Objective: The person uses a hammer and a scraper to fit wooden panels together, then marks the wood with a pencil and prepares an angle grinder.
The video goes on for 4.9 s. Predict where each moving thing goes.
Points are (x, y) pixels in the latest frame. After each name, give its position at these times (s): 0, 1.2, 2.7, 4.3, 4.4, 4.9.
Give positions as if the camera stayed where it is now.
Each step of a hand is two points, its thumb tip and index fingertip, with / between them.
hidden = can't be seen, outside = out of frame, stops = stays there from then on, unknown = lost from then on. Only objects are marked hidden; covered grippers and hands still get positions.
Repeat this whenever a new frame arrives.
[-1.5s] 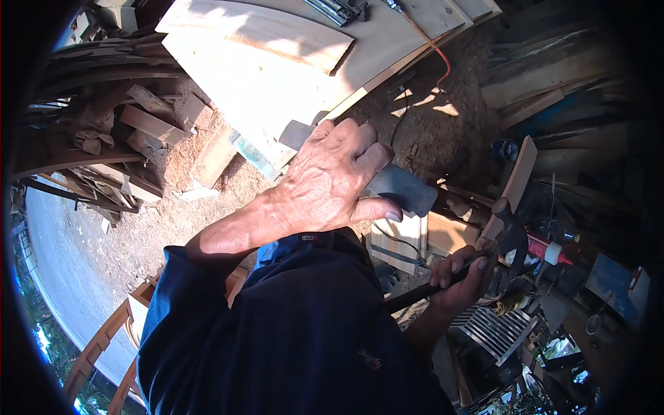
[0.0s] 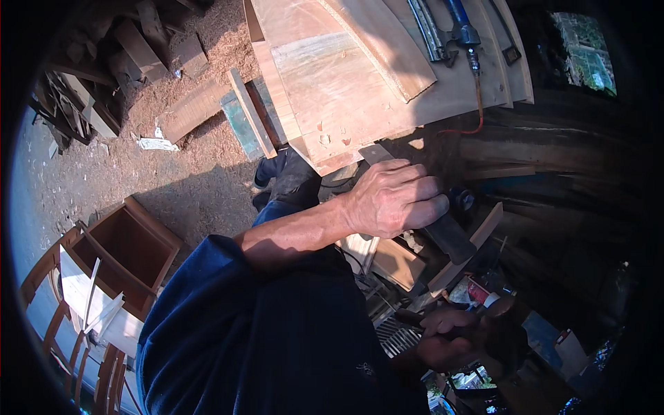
black claw hammer: (472, 332) (468, 367) (453, 299) (495, 70) (496, 69) (516, 64)
flat metal scraper blade: (417, 202) (415, 202) (360, 105) (446, 62) (466, 62) (466, 42)
left hand: (421, 219)/(439, 199) (417, 219)/(434, 202) (349, 123)/(343, 91) (460, 105)/(462, 58) (481, 113)/(490, 72) (478, 63)/(485, 63)
right hand: (465, 343)/(481, 299) (468, 362)/(469, 330) (449, 303)/(467, 285) (501, 81)/(507, 73) (502, 78)/(509, 71) (527, 74)/(530, 67)

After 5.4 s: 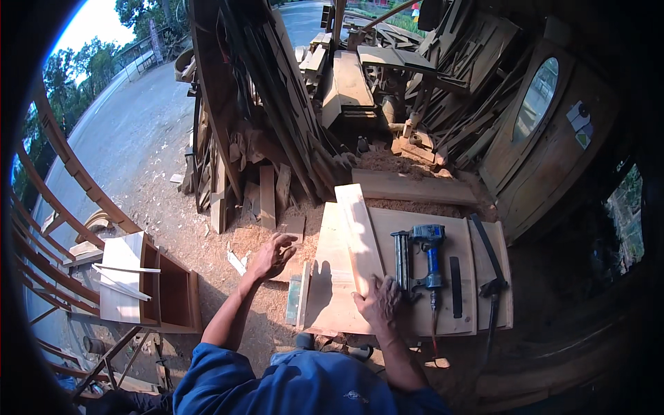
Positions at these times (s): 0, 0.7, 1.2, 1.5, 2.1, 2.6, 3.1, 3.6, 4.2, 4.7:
narrow light wooden board: (359, 239) (338, 246) (332, 265) (333, 272) (332, 274) (316, 274) (317, 277) (312, 273) stops
left hand: (295, 248)/(295, 240) (343, 242)/(328, 237) (341, 253)/(328, 243) (337, 251)/(333, 240) (336, 256)/(328, 230) (327, 258)/(307, 225) (331, 254)/(311, 234) (321, 252)/(306, 230) (326, 256)/(297, 235) (322, 253)/(304, 253)
right hand: (357, 295)/(376, 278) (319, 295)/(343, 279) (309, 315)/(333, 296) (340, 332)/(352, 313) (331, 344)/(341, 334) (315, 344)/(326, 334) (318, 340)/(328, 335) (324, 339)/(329, 342) (316, 336)/(333, 331) (315, 338)/(324, 330)

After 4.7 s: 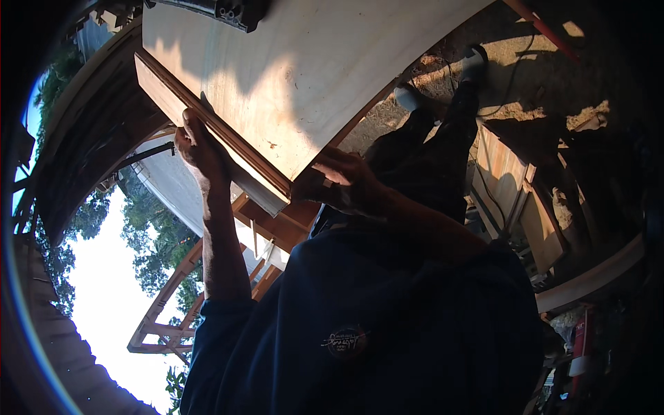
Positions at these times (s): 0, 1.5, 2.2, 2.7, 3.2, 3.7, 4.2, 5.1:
narrow light wooden board: (212, 133) (222, 129) (216, 136) (211, 131) (208, 126) (207, 130) (212, 127) (232, 107)
left hand: (187, 113)/(201, 120) (216, 107)/(219, 94) (189, 117)/(204, 96) (182, 122)/(196, 102) (180, 122)/(197, 111) (179, 125)/(196, 113) (191, 123)/(205, 109) (208, 99)/(226, 89)
right hand: (302, 198)/(301, 171) (313, 217)/(303, 149) (285, 198)/(296, 169) (289, 201)/(287, 151) (291, 196)/(286, 153) (295, 200)/(293, 178) (302, 198)/(299, 154) (327, 168)/(329, 130)

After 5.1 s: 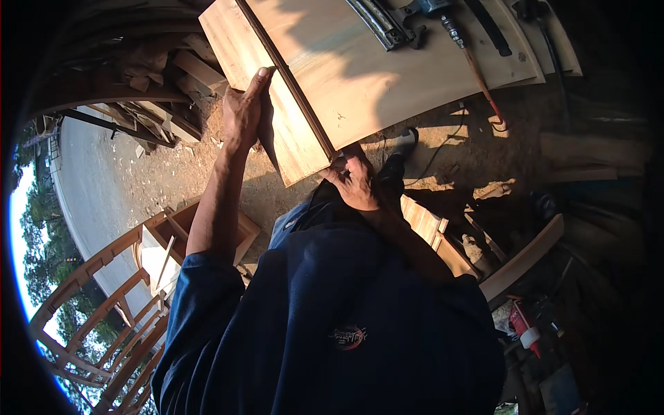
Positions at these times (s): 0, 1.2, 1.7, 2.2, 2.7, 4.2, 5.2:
narrow light wooden board: (270, 91) (229, 105) (222, 103) (244, 99) (285, 86) (269, 63) (287, 57)
left hand: (266, 71)/(263, 77) (236, 46)/(204, 51) (236, 45)/(206, 58) (259, 33)/(219, 54) (249, 88)/(266, 97) (328, 173)/(321, 152) (313, 170)/(310, 144)
right hand: (321, 172)/(331, 144) (310, 170)/(322, 139) (308, 174)/(318, 143) (315, 172)/(324, 148) (359, 169)/(368, 154) (290, 107)/(281, 59) (505, 28)/(513, 17)

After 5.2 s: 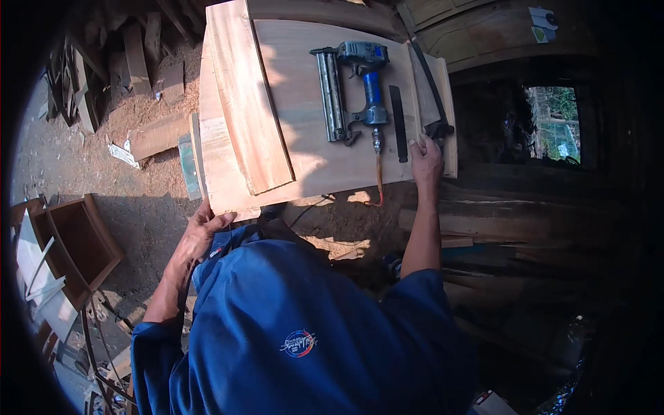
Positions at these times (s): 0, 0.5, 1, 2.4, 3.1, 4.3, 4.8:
flat metal scraper blade: (398, 123) (410, 118) (439, 136) (273, 239) (255, 231) (238, 233) (238, 237)
left hand: (234, 214)/(231, 189) (189, 207)/(196, 188) (259, 234)/(207, 201) (279, 237)/(221, 202) (272, 235)/(234, 200) (265, 236)/(232, 206) (266, 242)/(232, 203)
right hand: (412, 142)/(422, 135) (401, 139)/(410, 135) (432, 145)/(420, 142) (275, 228)/(267, 229) (265, 229)/(259, 234) (254, 234)/(250, 243) (254, 236)/(251, 235)

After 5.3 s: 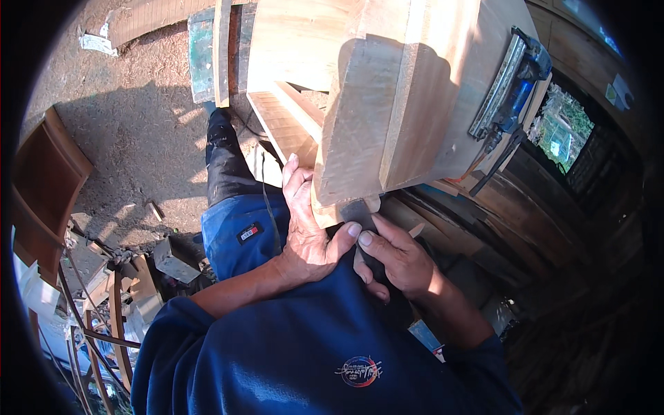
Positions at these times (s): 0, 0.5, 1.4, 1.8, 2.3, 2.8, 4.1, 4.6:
flat metal scraper blade: (376, 259) (370, 267) (369, 269) (367, 264) (372, 267) (365, 268) (353, 263) (370, 271)
left hand: (358, 227)/(327, 172) (353, 226)/(324, 171) (355, 232)/(323, 173) (350, 229)/(326, 177) (353, 238)/(325, 176) (346, 234)/(323, 172) (344, 238)/(323, 174) (349, 260)/(325, 171)
right hand: (364, 232)/(344, 222) (356, 235)/(338, 230) (354, 238)/(340, 242) (355, 233)/(339, 234) (354, 242)/(335, 236) (348, 237)/(335, 244) (341, 234)/(325, 233) (350, 246)/(329, 234)

